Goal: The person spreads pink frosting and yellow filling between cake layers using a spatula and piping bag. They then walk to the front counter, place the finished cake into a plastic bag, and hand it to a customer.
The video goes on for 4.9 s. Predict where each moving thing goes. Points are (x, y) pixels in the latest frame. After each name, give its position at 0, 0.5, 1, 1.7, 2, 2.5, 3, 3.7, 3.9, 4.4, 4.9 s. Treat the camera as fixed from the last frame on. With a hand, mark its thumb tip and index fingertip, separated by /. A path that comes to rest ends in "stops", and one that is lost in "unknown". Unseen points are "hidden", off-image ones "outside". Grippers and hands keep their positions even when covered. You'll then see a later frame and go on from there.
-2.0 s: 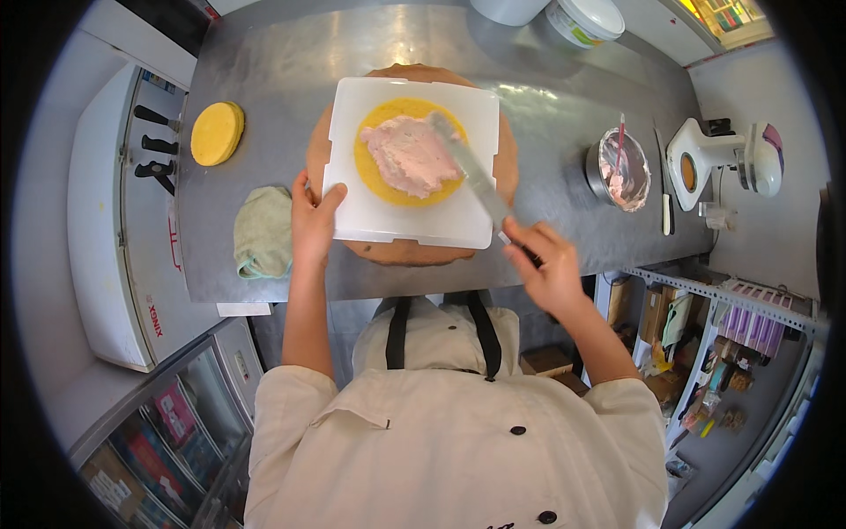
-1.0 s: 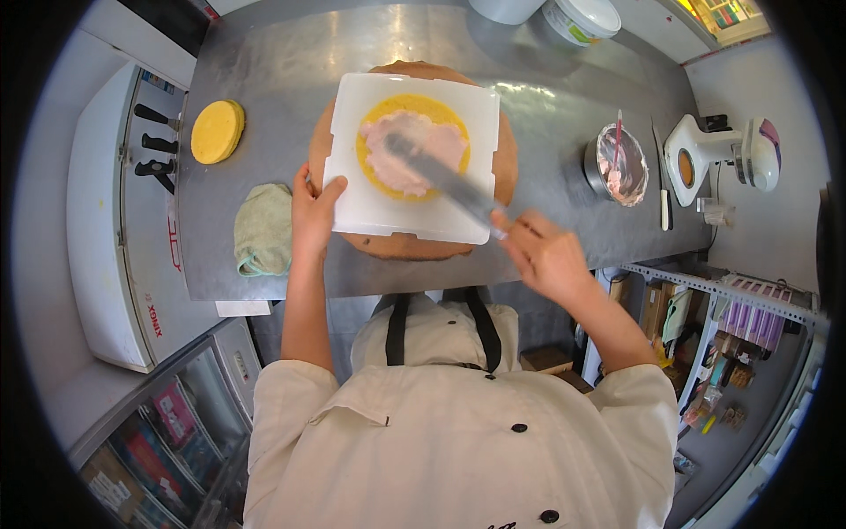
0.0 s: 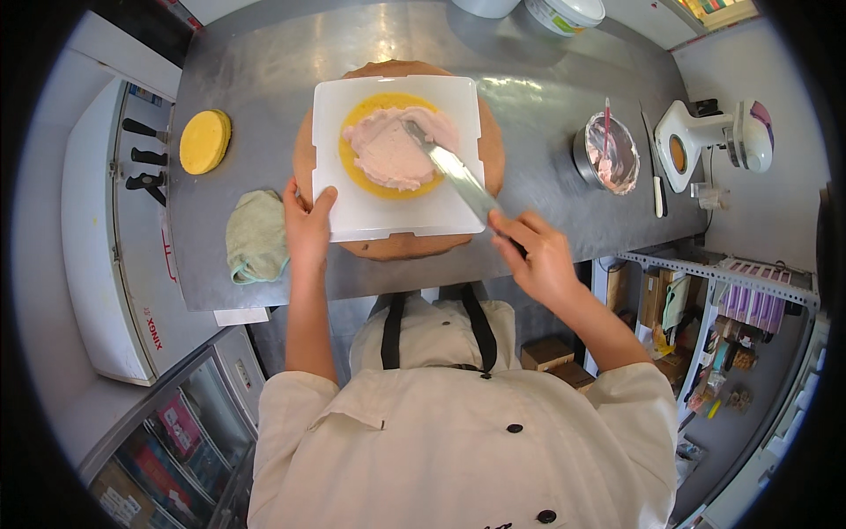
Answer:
metal icing spatula with black handle: (472, 193) (465, 203) (487, 201) (474, 204) (507, 216) (445, 201) (494, 187) (482, 173) (451, 218) (444, 202) (487, 183)
left hand: (332, 188)/(305, 175) (332, 188)/(305, 177) (323, 160)/(307, 141) (323, 152)/(309, 129) (322, 156)/(308, 135) (322, 150)/(311, 131) (322, 149)/(313, 128) (323, 164)/(309, 143) (327, 179)/(307, 163) (338, 200)/(311, 188) (334, 194)/(308, 183)
right hand: (496, 248)/(493, 223) (489, 259)/(484, 235) (517, 251)/(512, 228) (516, 252)/(505, 227) (532, 269)/(527, 242) (486, 240)/(477, 217) (529, 238)/(520, 208) (515, 223)/(504, 196) (492, 261)/(489, 237) (465, 254)/(465, 226) (508, 234)/(506, 209)

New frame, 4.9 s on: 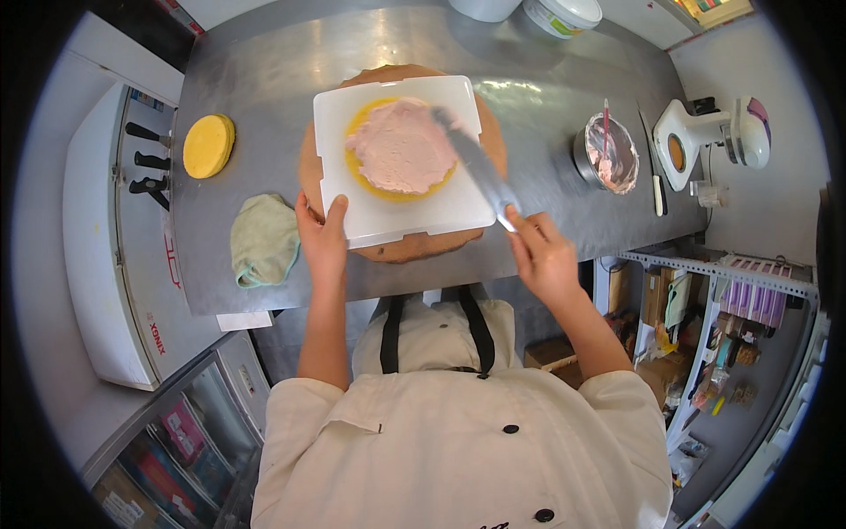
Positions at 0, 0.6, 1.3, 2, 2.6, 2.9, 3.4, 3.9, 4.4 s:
metal icing spatula with black handle: (490, 184) (428, 208) (509, 191) (636, 192) (639, 197) (672, 230) (673, 254) (680, 204) (661, 83)
white tub of yellow filling with label: (560, 15) (560, 15) (560, 15) (560, 15) (560, 15) (560, 15) (563, 7) (561, 54) (562, 61)
round white plastic lid: (570, 7) (570, 7) (570, 7) (570, 7) (570, 7) (570, 7) outside (562, 46) outside
left hand: (339, 196)/(313, 186) (348, 201)/(317, 192) (337, 192)/(311, 180) (578, 166)/(566, 165) (560, 154)/(560, 157) (562, 155)/(561, 158) (557, 23)/(561, 13) (544, 86)/(559, 70) (548, 17)/outside
right hand: (512, 234)/(509, 209) (477, 254)/(458, 228) (532, 241)/(529, 217) (654, 225)/(651, 211) (656, 209)/(656, 217) (687, 240)/(690, 250) (681, 267)/(677, 274) (688, 221)/(685, 213) (667, 83)/(668, 85)

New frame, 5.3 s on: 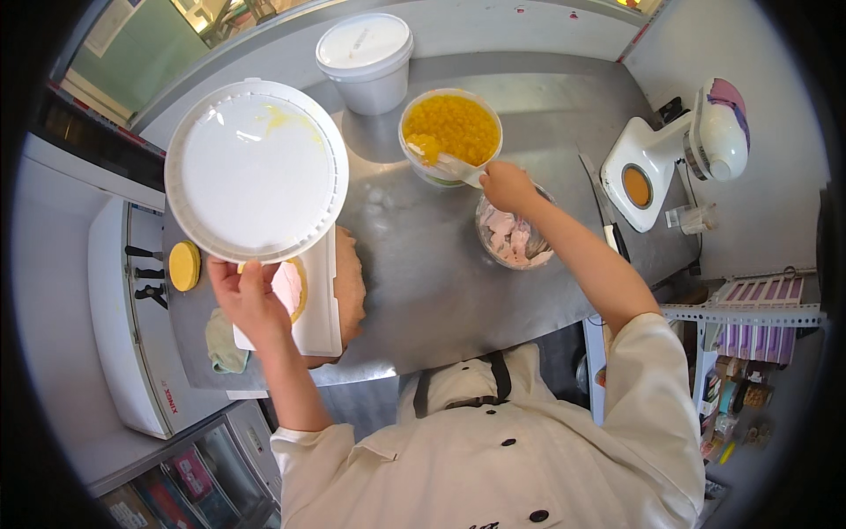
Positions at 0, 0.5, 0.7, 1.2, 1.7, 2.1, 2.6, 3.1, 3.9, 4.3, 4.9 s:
metal icing spatula with black handle: (472, 176) (471, 162) (480, 148) (459, 131) (322, 279) (393, 210) (476, 162) (463, 183) (329, 225) (326, 278) (316, 314)
round white plastic lid: (256, 172) (323, 156) (347, 143) (378, 141) (183, 385) (184, 360) (186, 336) (242, 235) (181, 284) (171, 344) (177, 339)
left hand: (251, 259)/(231, 237) (332, 208)/(315, 203) (350, 189)/(336, 185) (362, 199)/(359, 190) (216, 441)/(200, 426) (209, 425)/(201, 409) (209, 418)/(196, 396) (251, 315)/(232, 295) (197, 340)/(193, 333) (188, 396)/(185, 381) (191, 387)/(190, 373)
right hand: (482, 180)/(488, 183) (485, 169)/(488, 173) (497, 159)/(498, 160) (487, 142)/(490, 150) (351, 277)/(352, 274) (418, 225)/(420, 224) (481, 164)/(488, 163) (467, 186)/(464, 193) (359, 244)/(361, 248) (371, 307)/(352, 286) (351, 340)/(333, 319)

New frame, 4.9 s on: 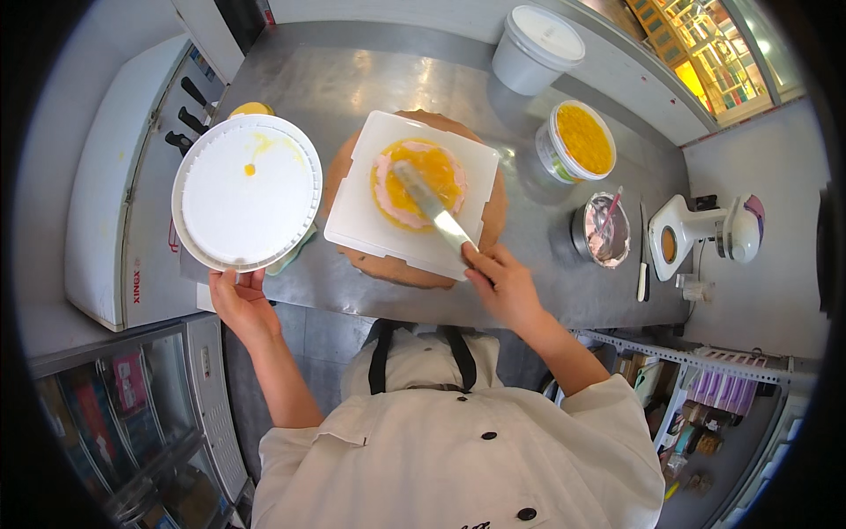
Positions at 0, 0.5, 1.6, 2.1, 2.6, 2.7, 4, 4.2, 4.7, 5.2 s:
metal icing spatula with black handle: (452, 231) (487, 221) (599, 240) (622, 264) (654, 279) (655, 271) (564, 272) (555, 290) (559, 279) (509, 267)
round white plastic lid: (247, 193) (245, 197) (258, 128) (578, 110) (585, 138) stops
round sponge layer with browned side: (251, 110) (251, 110) (251, 110) (251, 110) (251, 110) (251, 110) (241, 118) (244, 126) (241, 133) (319, 89)
left hand: (224, 269)/(225, 249) (224, 270)/(224, 251) (231, 229)/(227, 202) (583, 151)/(593, 136) (587, 174)/(593, 154) (589, 169)/(593, 146) (247, 145)/(244, 124) (253, 145)/(235, 116) (239, 125)/(235, 121) (283, 89)/(279, 66)
right hand: (480, 270)/(475, 242) (490, 267)/(488, 240) (602, 249)/(599, 246) (625, 281)/(616, 280) (657, 297)/(648, 290) (658, 289)/(648, 283) (552, 314)/(546, 301) (551, 322)/(540, 313) (545, 296)/(552, 289) (465, 270)/(501, 269)

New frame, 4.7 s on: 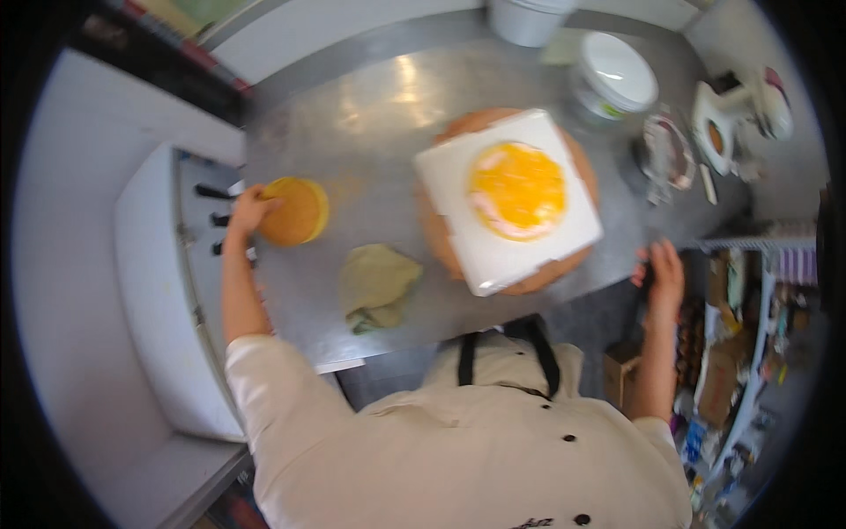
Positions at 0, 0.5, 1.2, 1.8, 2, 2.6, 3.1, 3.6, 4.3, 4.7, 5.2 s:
metal icing spatula with black handle: (657, 225) (610, 228) (599, 218) (579, 242) (593, 222) (609, 251) (592, 265) (589, 259) (583, 276) (583, 263) (615, 162)
white square cake board with base sponge layer: (512, 198) (512, 198) (512, 198) (516, 202) (522, 203) (527, 198) (527, 198) (512, 197) (510, 199) (505, 197) (492, 195)
round brown cake turntable: (508, 201) (508, 201) (508, 201) (518, 204) (523, 203) (530, 207) (530, 207) (523, 204) (518, 207) (514, 203) (506, 202)
round sponge layer with browned side: (290, 212) (360, 162) (490, 188) (483, 183) (489, 186) (495, 182) (493, 176) (493, 175) (497, 179) (490, 181) (483, 189)
left hand: (280, 202)/(272, 200) (356, 168)/(335, 144) (512, 162)/(515, 141) (520, 190)/(504, 190) (518, 175)/(499, 182) (534, 170)/(515, 183) (527, 166)/(508, 182) (544, 165)/(526, 183) (545, 161)/(529, 178) (549, 182)/(524, 196) (391, 190)/(381, 193)
right hand: (653, 246)/(652, 234) (576, 247)/(602, 231) (568, 239)/(594, 222) (549, 266)/(571, 250) (567, 235)/(587, 223) (597, 265)/(589, 264) (584, 279)/(572, 281) (586, 268)/(573, 259) (575, 284)/(562, 279) (582, 268)/(567, 255) (614, 186)/(604, 171)

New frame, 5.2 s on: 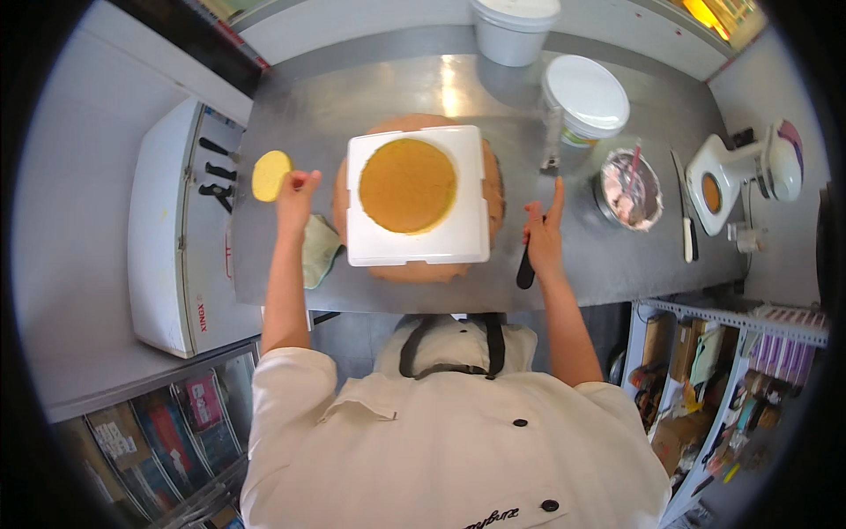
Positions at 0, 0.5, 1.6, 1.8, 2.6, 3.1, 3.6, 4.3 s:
metal icing spatula with black handle: (547, 183) (518, 179) (517, 178) (517, 178) (504, 196) (502, 176) (525, 184) (506, 171)
round sponge layer with browned side: (407, 185) (423, 196) (425, 200) (426, 198) (430, 198) (425, 204) (426, 203) (423, 195)
left hand: (321, 169)/(320, 172) (338, 195)/(333, 178) (381, 267)/(355, 214) (383, 267)/(357, 214) (355, 190)/(365, 186) (356, 193)/(363, 185) (332, 206)/(351, 208) (355, 186)/(361, 180)
right hand: (536, 206)/(536, 192) (497, 192)/(498, 202) (494, 189)/(496, 192) (496, 186)/(496, 187) (498, 198)/(491, 197) (493, 197)/(488, 193) (534, 194)/(515, 194) (490, 199)/(487, 195)

